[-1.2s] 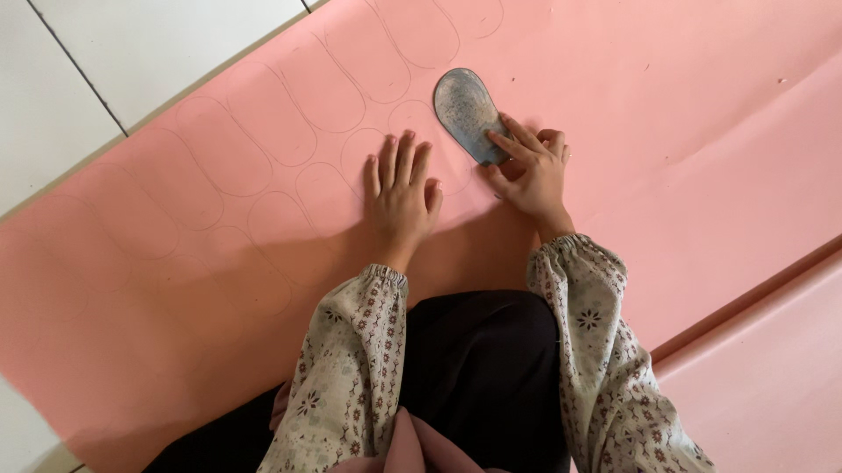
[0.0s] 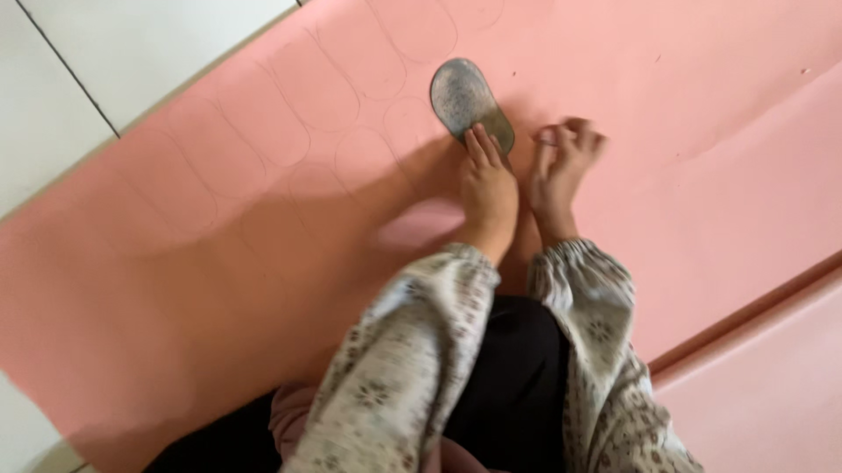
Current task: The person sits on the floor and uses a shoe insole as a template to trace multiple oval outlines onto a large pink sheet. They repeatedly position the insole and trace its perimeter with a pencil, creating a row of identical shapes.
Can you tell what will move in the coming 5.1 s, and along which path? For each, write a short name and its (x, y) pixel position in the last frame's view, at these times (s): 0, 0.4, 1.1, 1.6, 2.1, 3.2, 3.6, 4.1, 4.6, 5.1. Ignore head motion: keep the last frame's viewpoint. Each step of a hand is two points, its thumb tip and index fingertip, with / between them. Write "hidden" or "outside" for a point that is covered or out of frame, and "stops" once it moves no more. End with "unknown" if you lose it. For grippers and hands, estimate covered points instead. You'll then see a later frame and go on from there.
gray oval insole template: (471, 108) (465, 102) (476, 106) (468, 113) (463, 110) (522, 184) (544, 87) (511, 83) stops
thin pencil: (547, 142) (537, 131) (518, 111) (507, 131) (492, 73) hidden hidden hidden hidden hidden
left hand: (498, 167)/(487, 131) (499, 177)/(490, 142) (499, 177)/(492, 136) (467, 154)/(475, 135) (462, 156)/(467, 134) (485, 229)/(504, 197) (484, 235)/(499, 196) (483, 240)/(496, 199) (492, 212)/(503, 181) (529, 131)/(517, 97)
right hand: (539, 131)/(533, 126) (460, 127)/(463, 127) (527, 95)/(523, 113) (511, 115)/(502, 132) (504, 77)/(494, 80) (522, 160)/(535, 123) (529, 147)/(545, 112) (517, 135)/(524, 101) (522, 137)/(528, 101) (583, 104)/(579, 103)

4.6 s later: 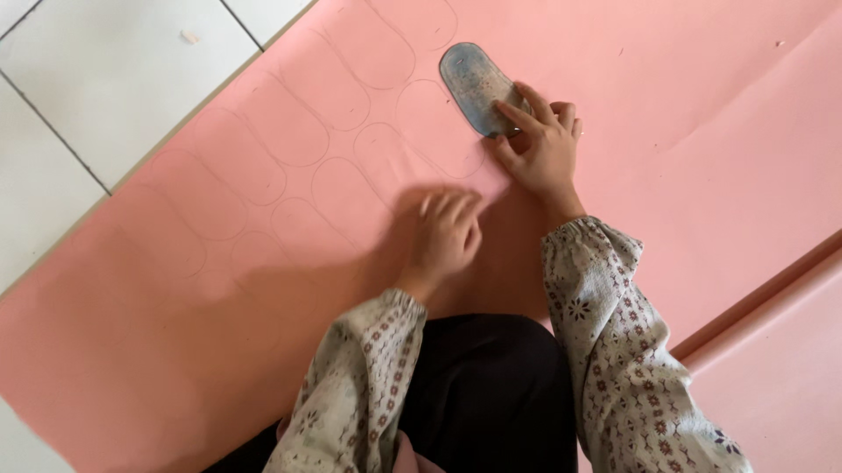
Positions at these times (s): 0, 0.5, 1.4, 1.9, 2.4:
thin pencil: hidden hidden hidden (519, 104) (473, 50)
left hand: (476, 222)/(484, 188) (508, 133)/(491, 101) (501, 149)/(493, 109) (494, 126)/(492, 119) (489, 135)/(495, 121)
right hand: (497, 141)/(499, 103) (557, 100)/(553, 99) (486, 17)/(482, 21) (519, 110)/(520, 118) (488, 38)/(479, 48)

